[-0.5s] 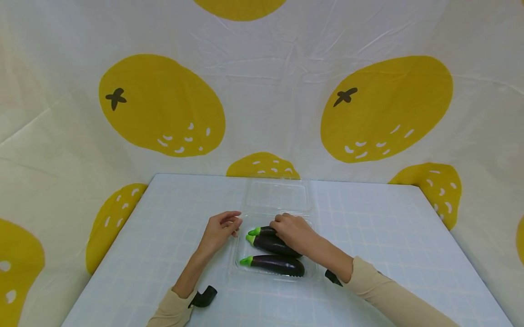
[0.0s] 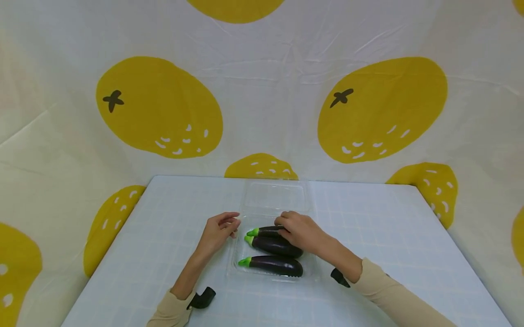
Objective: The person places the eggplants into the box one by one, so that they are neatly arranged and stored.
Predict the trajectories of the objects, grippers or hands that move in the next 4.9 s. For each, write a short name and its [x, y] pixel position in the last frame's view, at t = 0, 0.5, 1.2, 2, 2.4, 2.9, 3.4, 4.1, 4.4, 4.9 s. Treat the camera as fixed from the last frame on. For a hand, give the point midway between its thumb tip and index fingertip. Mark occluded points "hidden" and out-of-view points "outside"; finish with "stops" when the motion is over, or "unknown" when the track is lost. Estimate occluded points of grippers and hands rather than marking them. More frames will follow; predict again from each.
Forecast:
clear plastic clamshell box with hinged lid: [274, 229] [274, 229] [274, 229] [274, 229] [274, 229] [275, 228] [275, 226] [275, 219] stops
left hand: [238, 220] [238, 219] [234, 210] [234, 201] stops
right hand: [277, 232] [291, 222] [308, 207] [309, 201] [309, 200] [309, 202] [310, 199] [313, 194] [314, 195] [316, 198]

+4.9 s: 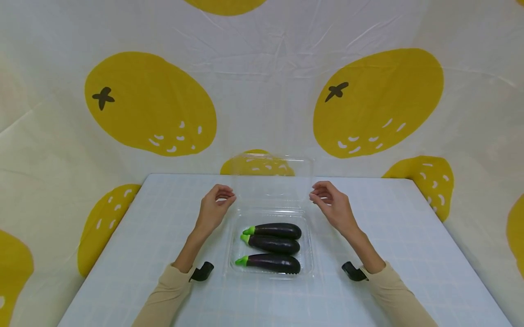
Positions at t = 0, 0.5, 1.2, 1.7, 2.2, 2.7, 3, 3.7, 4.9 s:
clear plastic clamshell box with hinged lid: [271, 218] [271, 223] [271, 236] stops
left hand: [232, 196] [230, 200] [225, 209] [226, 220] [228, 227] [230, 228] [230, 228] [228, 244] [228, 259]
right hand: [312, 194] [315, 202] [318, 219] [319, 229] [318, 232] [316, 234] [315, 236] [319, 257] [317, 263]

